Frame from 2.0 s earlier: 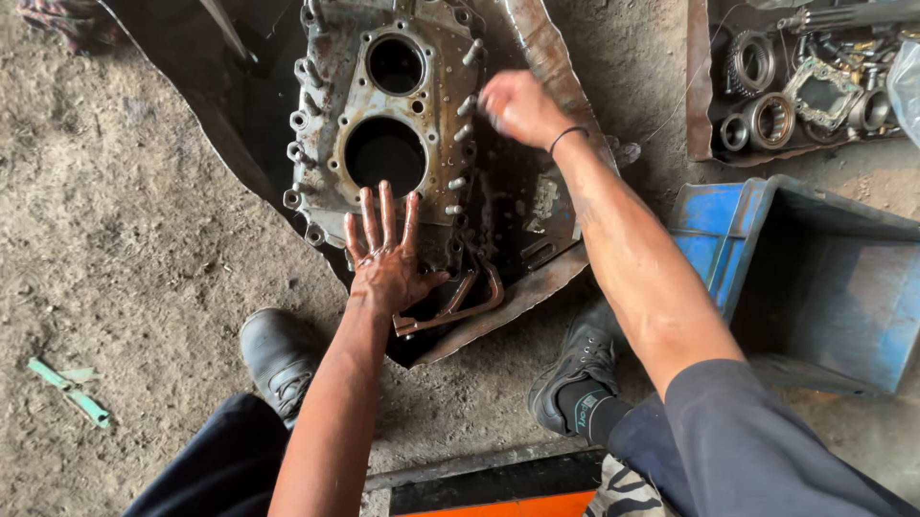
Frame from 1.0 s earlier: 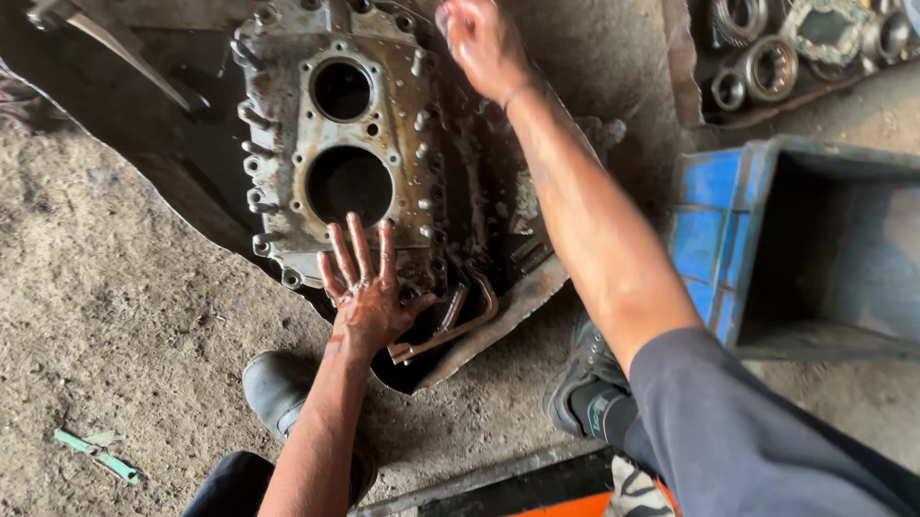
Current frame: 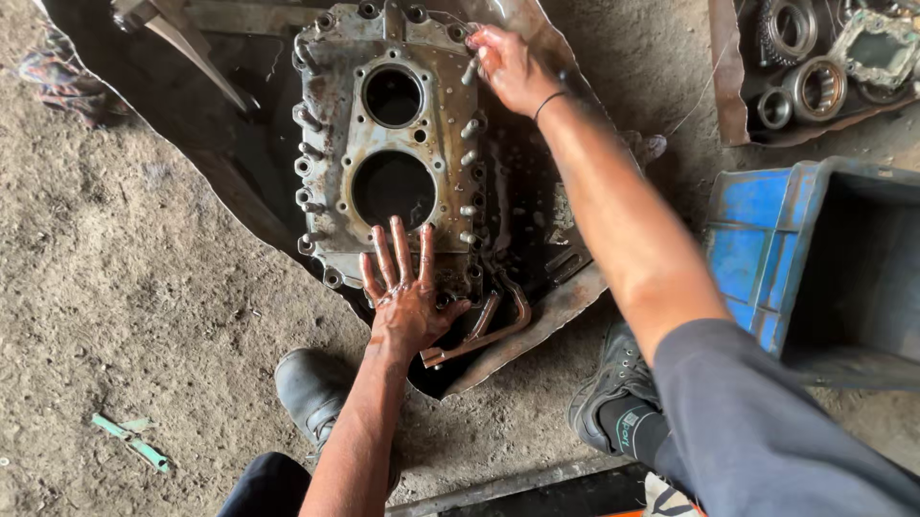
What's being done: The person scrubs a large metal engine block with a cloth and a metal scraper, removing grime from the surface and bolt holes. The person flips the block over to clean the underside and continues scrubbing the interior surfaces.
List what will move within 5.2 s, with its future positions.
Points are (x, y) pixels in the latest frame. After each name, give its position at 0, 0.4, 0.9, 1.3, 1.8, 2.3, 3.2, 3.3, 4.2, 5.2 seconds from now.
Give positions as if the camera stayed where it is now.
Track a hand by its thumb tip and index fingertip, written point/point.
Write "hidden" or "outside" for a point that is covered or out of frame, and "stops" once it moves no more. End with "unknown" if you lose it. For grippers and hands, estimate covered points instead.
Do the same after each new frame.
oily purplish cloth rag: (474, 39) (477, 39) (470, 52) (470, 45) (457, 40) (476, 46) outside outside outside outside
right hand: (483, 52)/(473, 36) (501, 61)/(474, 57) (476, 78)/(473, 73) (492, 73)/(468, 55) (479, 58)/(460, 45) (490, 51)/(470, 49) (475, 10)/(465, 1) outside (397, 4)/outside outside

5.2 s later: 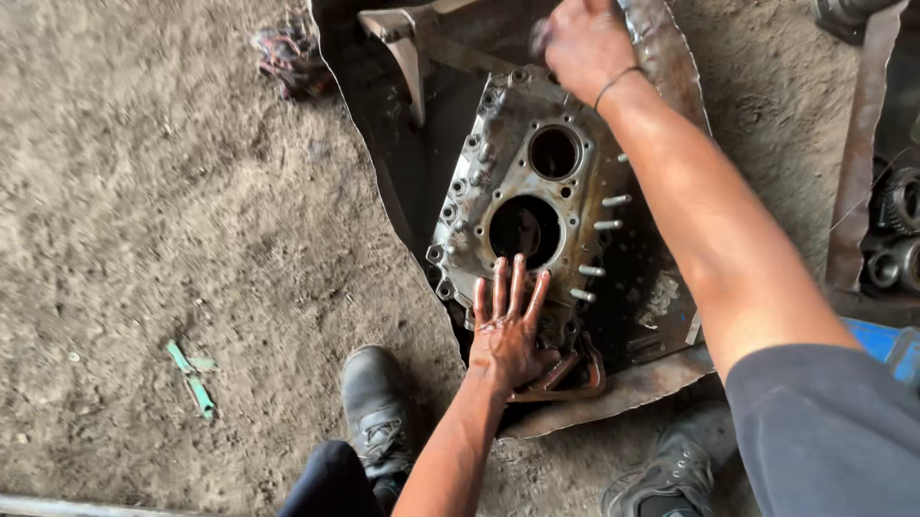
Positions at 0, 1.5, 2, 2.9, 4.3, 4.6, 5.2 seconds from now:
oily purplish cloth rag: (542, 39) (566, 25) (506, 48) (660, 220) (621, 242) (682, 302) (633, 255)
left hand: (554, 361)/(542, 270) (558, 351)/(542, 262) (561, 351)/(543, 261) (551, 343)/(538, 253) (554, 346)/(544, 254) (559, 337)/(549, 245) (580, 336)/(566, 244)
right hand: (578, 48)/(584, 49) (593, 41)/(566, 39) (540, 45)/(517, 54) (666, 231)/(666, 210) (612, 255)/(615, 240) (701, 272)/(689, 275) (634, 233)/(625, 234)

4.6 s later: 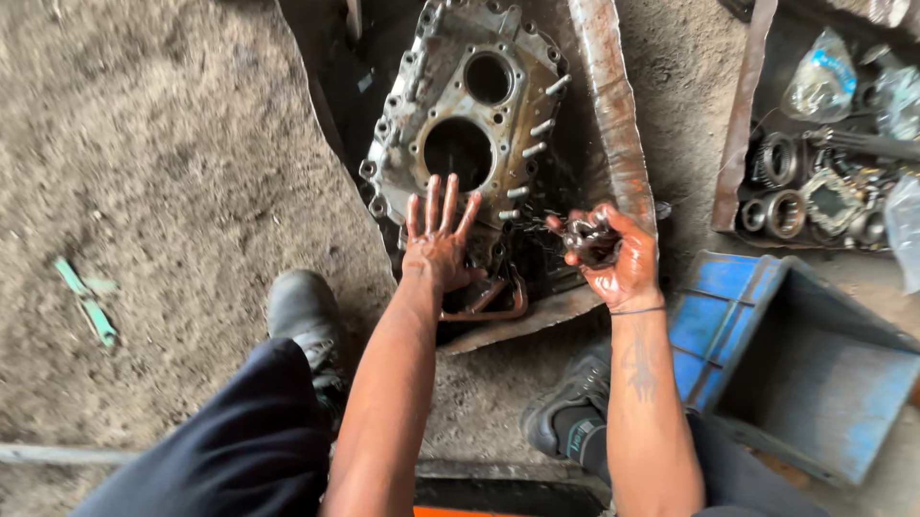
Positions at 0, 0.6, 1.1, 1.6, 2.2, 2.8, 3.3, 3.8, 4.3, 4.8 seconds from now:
oily purplish cloth rag: (589, 238) (551, 196) (582, 213) (550, 220) (559, 243) (519, 221) (569, 220) (549, 209) (556, 252) (466, 187)
left hand: (481, 281)/(476, 192) (500, 279)/(491, 191) (498, 280)/(490, 192) (498, 284)/(488, 195) (494, 286)/(485, 192) (493, 272)/(478, 187) (495, 292)/(478, 195) (494, 297)/(474, 203) (495, 277)/(453, 236) (502, 279)/(463, 239)
right hand: (606, 211)/(597, 213) (553, 175)/(545, 175) (587, 187)/(587, 177) (549, 239)/(554, 206) (578, 231)/(566, 227) (497, 256)/(497, 248) (573, 231)/(574, 213) (552, 240)/(557, 222) (553, 234)/(554, 233) (473, 188)/(472, 169)

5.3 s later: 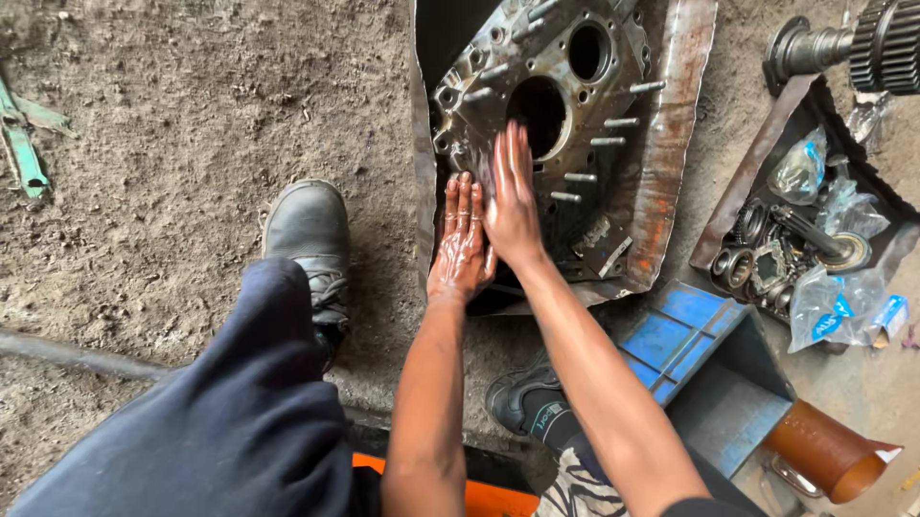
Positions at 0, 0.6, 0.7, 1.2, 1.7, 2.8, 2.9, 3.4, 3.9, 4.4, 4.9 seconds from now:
oily purplish cloth rag: (489, 165) (491, 153) (467, 122) (542, 247) (520, 208) (527, 225) (528, 222) (550, 210) (563, 189) (547, 146) (549, 176)
left hand: (489, 245)/(470, 186) (492, 242)/(466, 185) (496, 238)/(465, 180) (492, 225)/(484, 177) (521, 207)/(509, 187) (531, 214)/(515, 193) (529, 213)/(512, 192) (529, 208)/(512, 186) (529, 207)/(514, 186) (537, 217)/(523, 199) (536, 231)/(520, 216)
right hand: (503, 192)/(500, 131) (492, 181)/(482, 141) (471, 169)/(461, 124) (554, 248)/(558, 231) (543, 224)/(556, 201) (532, 220)/(541, 213) (530, 218)/(539, 210) (545, 209)/(568, 200) (565, 193)/(570, 187) (545, 150)/(559, 152) (552, 165)/(555, 167)

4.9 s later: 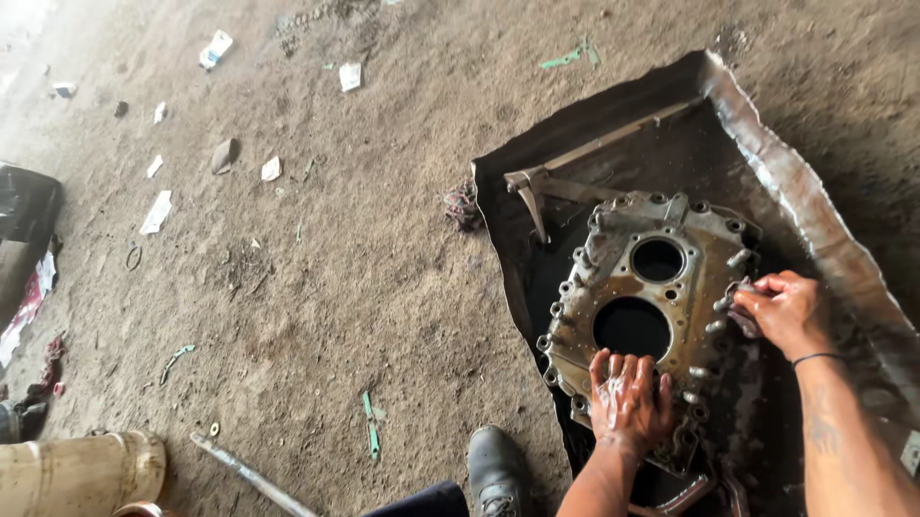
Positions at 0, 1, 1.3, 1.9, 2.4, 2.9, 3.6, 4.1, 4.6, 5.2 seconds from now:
oily purplish cloth rag: (745, 306) (727, 308) (736, 337) (763, 342) (721, 293) (723, 290) (729, 295) (724, 430) stops
flat metal scraper plate: (906, 451) (906, 451) (906, 451) (906, 451) (906, 451) (906, 451) (906, 451) (906, 451) (822, 408) (812, 306)
left hand: (666, 377)/(649, 366) (655, 374)/(638, 361) (647, 373)/(633, 366) (647, 351)/(631, 337) (650, 346)/(631, 330) (650, 344)/(631, 329) (651, 345)/(632, 330) (646, 346)/(631, 333) stops
right hand: (737, 294)/(749, 293) (726, 285)/(732, 294) (744, 328)/(746, 326) (757, 335)/(759, 312) (707, 295)/(708, 271) (707, 298)/(712, 263) (716, 306)/(714, 279) (795, 416)/(892, 425) (799, 408)/(845, 421) (825, 308)/(887, 326)

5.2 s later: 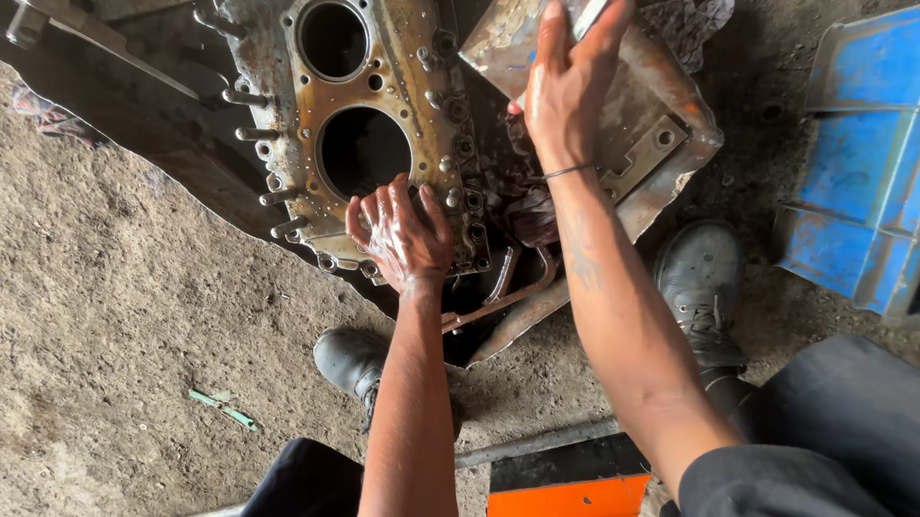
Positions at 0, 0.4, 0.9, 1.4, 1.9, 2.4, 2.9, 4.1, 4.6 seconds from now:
flat metal scraper plate: (520, 36) (481, 30) (498, 23) (506, 11) (486, 20) (490, 17) (509, 23) (505, 21) (514, 1)
right hand: (561, 12)/outside outside/(536, 1) outside outside/(531, 20) outside outside outside/(532, 6) (471, 37)/(488, 41) (496, 5)/(492, 11)

